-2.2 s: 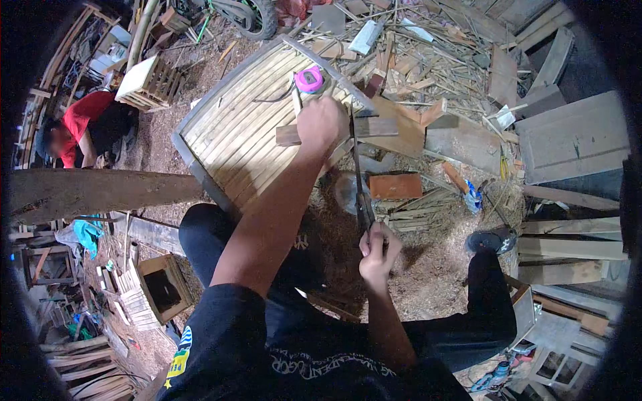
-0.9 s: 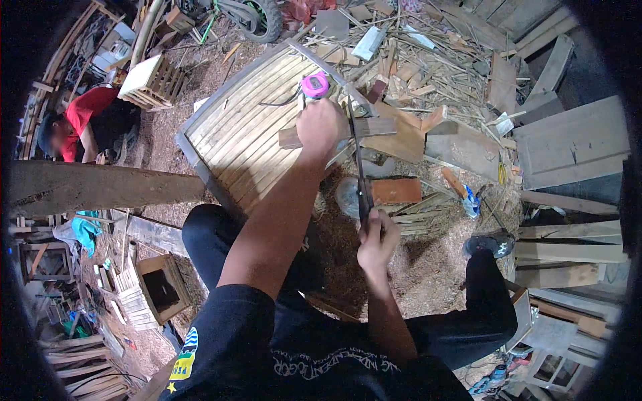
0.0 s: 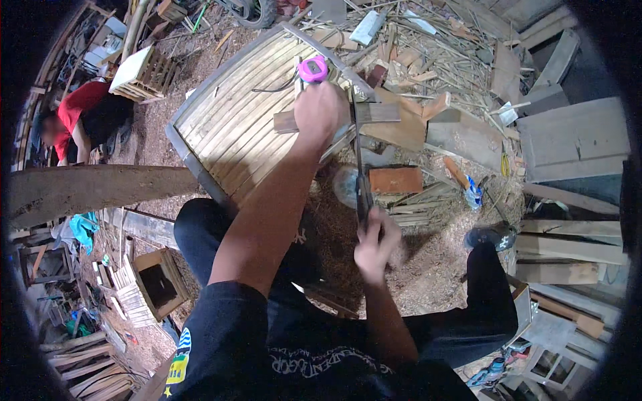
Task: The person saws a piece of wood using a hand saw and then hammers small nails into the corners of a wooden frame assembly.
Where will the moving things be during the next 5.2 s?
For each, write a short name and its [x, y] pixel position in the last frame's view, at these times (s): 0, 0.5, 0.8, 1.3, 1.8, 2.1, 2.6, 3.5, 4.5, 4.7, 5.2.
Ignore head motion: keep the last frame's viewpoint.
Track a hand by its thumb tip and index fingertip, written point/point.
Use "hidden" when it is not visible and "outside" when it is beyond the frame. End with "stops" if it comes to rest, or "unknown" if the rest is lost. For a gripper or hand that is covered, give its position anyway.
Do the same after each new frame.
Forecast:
hand saw: [359, 165] [359, 138] [359, 156] [356, 146] [358, 165] [357, 165] [356, 151] [356, 149] [361, 155] [360, 167] [361, 170]
left hand: [336, 88]/[326, 99] [338, 90]/[326, 99] [337, 90]/[326, 97] [339, 128]/[334, 105] [342, 124]/[337, 100] [337, 129]/[338, 106] [341, 132]/[338, 108] [340, 130]/[334, 108] [344, 125]/[338, 104] [339, 125]/[331, 106] [343, 129]/[338, 108]
right hand: [374, 209]/[363, 215] [375, 180]/[366, 197] [377, 198]/[366, 209] [369, 185]/[359, 198] [372, 211]/[364, 225] [376, 209]/[366, 228] [370, 196]/[363, 217] [371, 197]/[363, 213] [380, 200]/[370, 212] [373, 216]/[361, 227] [373, 221]/[361, 230]

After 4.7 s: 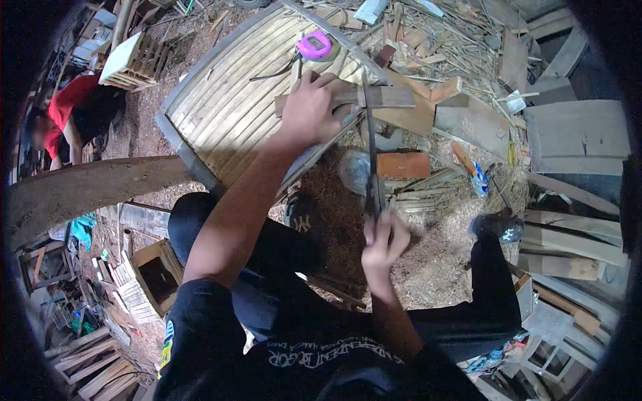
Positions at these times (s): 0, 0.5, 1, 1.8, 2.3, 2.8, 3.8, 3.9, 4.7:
hand saw: [372, 155] [373, 158] [368, 128] [421, 143] [403, 174] [432, 154] [413, 170] [414, 169] [409, 172]
short brown wooden block: [339, 98] [345, 106] [342, 103] [336, 99] [348, 98] [364, 118] [346, 101] [348, 101] [341, 102]
left hand: [349, 109]/[340, 88] [353, 113]/[347, 89] [352, 112]/[344, 87] [348, 106]/[340, 84] [356, 111]/[358, 82] [365, 130]/[372, 103] [347, 114]/[356, 90] [348, 113]/[357, 87] [345, 117]/[346, 84]
right hand: [387, 209]/[373, 219] [386, 214]/[372, 223] [385, 184]/[375, 197] [419, 201]/[403, 214] [394, 197]/[399, 196] [404, 138]/[404, 125] [408, 171]/[410, 168] [407, 177]/[409, 175] [389, 207]/[399, 204]

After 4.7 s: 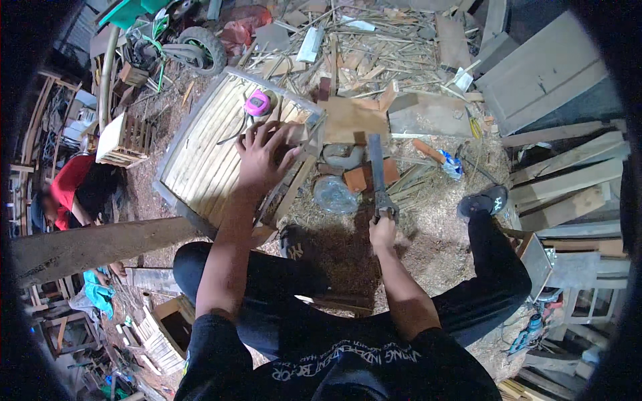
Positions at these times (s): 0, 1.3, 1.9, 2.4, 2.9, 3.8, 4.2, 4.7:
hand saw: [379, 180] [370, 113] [404, 69] [336, 103] [210, 341] [190, 335] [165, 352] hidden
left hand: [294, 148]/[288, 123] [311, 115]/[315, 128] [313, 97]/[316, 108] [257, 221]/[246, 215] [234, 376]/[227, 368] [213, 354]/[216, 357] [190, 367]/[190, 375] [183, 362]/[188, 369]
right hand: [372, 216]/[380, 211] [420, 139]/[410, 126] [464, 104]/[450, 90] [425, 78]/[399, 70] [245, 269]/[229, 272] [191, 292]/[189, 296] [155, 318]/[154, 322] [148, 317]/[147, 321]

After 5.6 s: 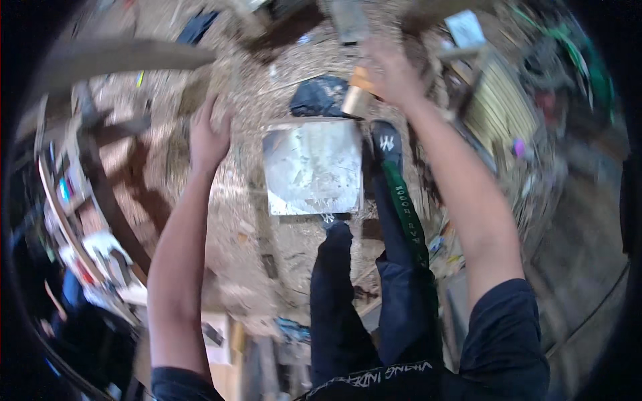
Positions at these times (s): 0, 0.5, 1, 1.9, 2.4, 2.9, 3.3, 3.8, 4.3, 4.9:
short brown wooden block: [507, 166] [507, 166] [507, 166] [501, 152] [487, 191] [473, 200] [470, 200] [464, 210] [467, 212] [467, 220]
left hand: [231, 108]/[218, 90] [381, 150]/[390, 130] [485, 164]/[501, 162] [500, 147]/[511, 147] [484, 183]/[496, 190] [469, 191]/[481, 197] [468, 186]/[477, 186] [474, 172]/[488, 173] [484, 181]/[499, 176] [485, 164]/[494, 154]
right hand: [371, 59]/[366, 41] [490, 192]/[500, 179] [500, 252]/[510, 246] [461, 215]/[465, 209] [469, 221]/[471, 216] [468, 207]/[477, 201] [463, 210]/[472, 207] [460, 217]/[467, 215] [462, 222]/[462, 216] [463, 226]/[461, 221]

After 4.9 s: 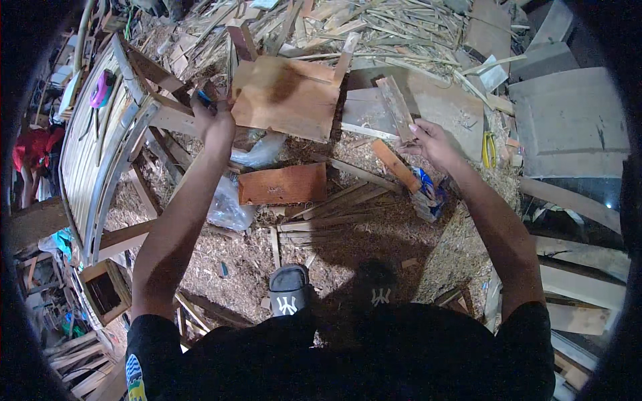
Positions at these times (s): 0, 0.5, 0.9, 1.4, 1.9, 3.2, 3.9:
short brown wooden block: [397, 110] [430, 116] [370, 107] [365, 102] [410, 80] [374, 57] hidden
wooden frame assembly with panel and legs: [286, 96] [284, 95] [291, 92] [298, 89] [318, 82] [318, 75] [367, 32]
left hand: [225, 95]/[200, 82] [223, 91]/[211, 81] [246, 82]/[226, 63] [246, 79]/[231, 65] [252, 45]/[251, 49] [234, 20]/[250, 29] [306, 31]/[310, 33]
right hand: [410, 122]/[401, 122] [408, 135]/[404, 125] [363, 118]/[362, 118] [352, 107]/[352, 110] [412, 92]/[399, 91] [372, 105]/[379, 84] [436, 49]/[426, 54]

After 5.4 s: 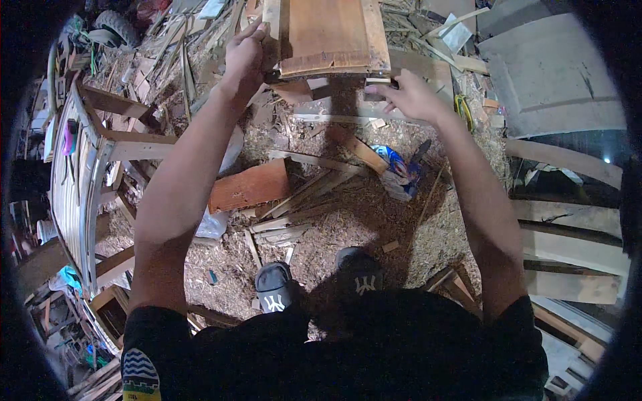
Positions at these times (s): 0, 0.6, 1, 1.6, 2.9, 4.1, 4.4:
small hammer: [431, 175] [431, 175] [431, 175] [431, 175] [431, 175] [429, 166] [420, 136]
left hand: [264, 21]/[268, 14] [261, 21]/[265, 13] [259, 20]/[262, 14] [264, 17]/[270, 16] [274, 15]/[283, 18] [280, 14]/[271, 5] [281, 12]/[282, 9]
right hand: [368, 86]/[367, 77] [361, 80]/[360, 73] [361, 81]/[359, 74] [364, 81]/[365, 72] [361, 79]/[361, 68] [431, 179]/[438, 152] [437, 153]/[436, 116]

